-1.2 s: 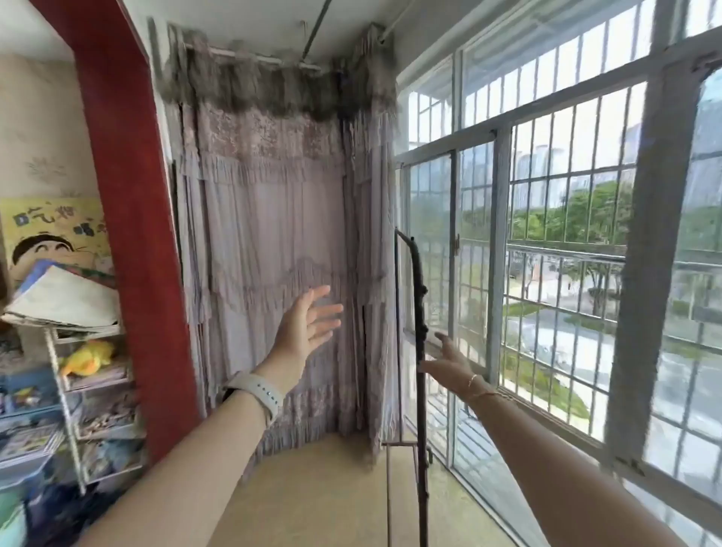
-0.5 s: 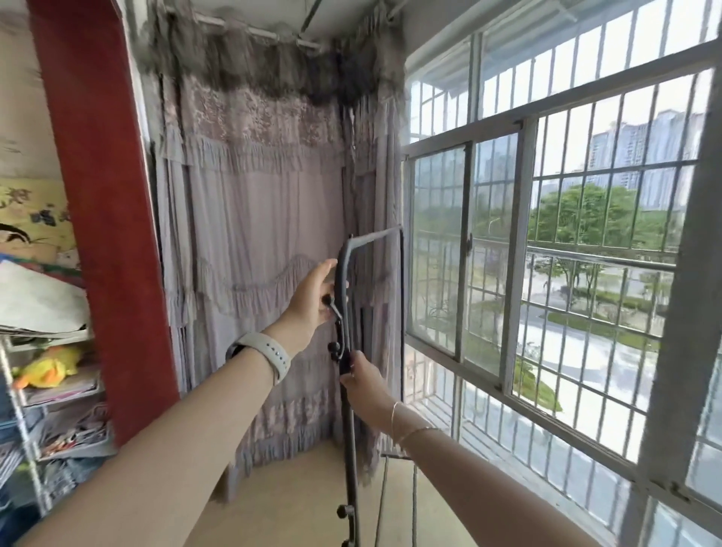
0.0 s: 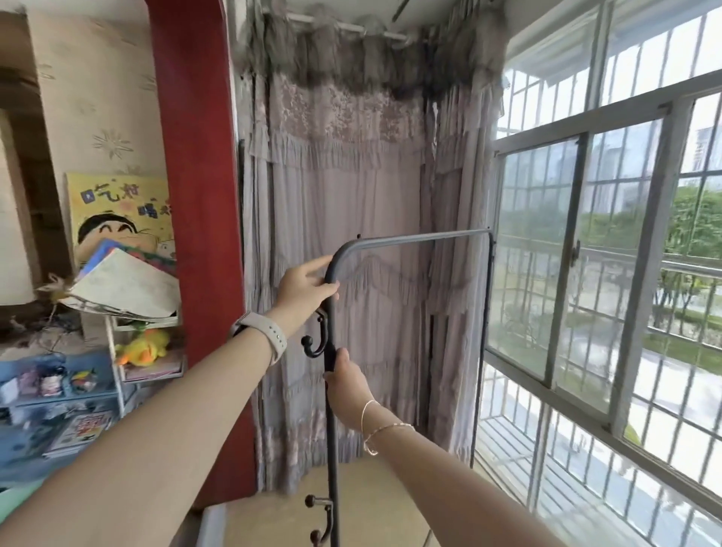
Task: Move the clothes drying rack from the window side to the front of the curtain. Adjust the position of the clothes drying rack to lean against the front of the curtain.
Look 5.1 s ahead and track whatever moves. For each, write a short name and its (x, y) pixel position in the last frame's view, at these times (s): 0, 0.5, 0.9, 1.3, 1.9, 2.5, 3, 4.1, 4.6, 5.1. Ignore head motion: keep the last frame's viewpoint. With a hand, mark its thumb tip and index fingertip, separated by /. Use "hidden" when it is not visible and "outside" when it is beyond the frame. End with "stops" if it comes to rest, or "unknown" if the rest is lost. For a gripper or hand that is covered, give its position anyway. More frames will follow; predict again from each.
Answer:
black metal clothes drying rack: (420, 237) (383, 232) (354, 227) (335, 227) (325, 225) (331, 226) (344, 228) (412, 231) (410, 228) (396, 227)
left hand: (339, 286)/(335, 258) (282, 273)/(282, 250) (248, 258)/(252, 252) (234, 249)/(234, 252) (223, 242)/(225, 245) (225, 244)/(226, 246) (284, 226)/(280, 229) (466, 230)/(457, 230) (463, 227)/(453, 229) (447, 227)/(439, 229)
right hand: (336, 379)/(334, 373) (277, 341)/(284, 324) (244, 317)/(246, 308) (226, 304)/(228, 297) (219, 287)/(221, 283) (247, 254)/(250, 255) (360, 232)/(354, 225) (487, 259)/(494, 258) (471, 266)/(475, 258) (457, 265)/(461, 255)

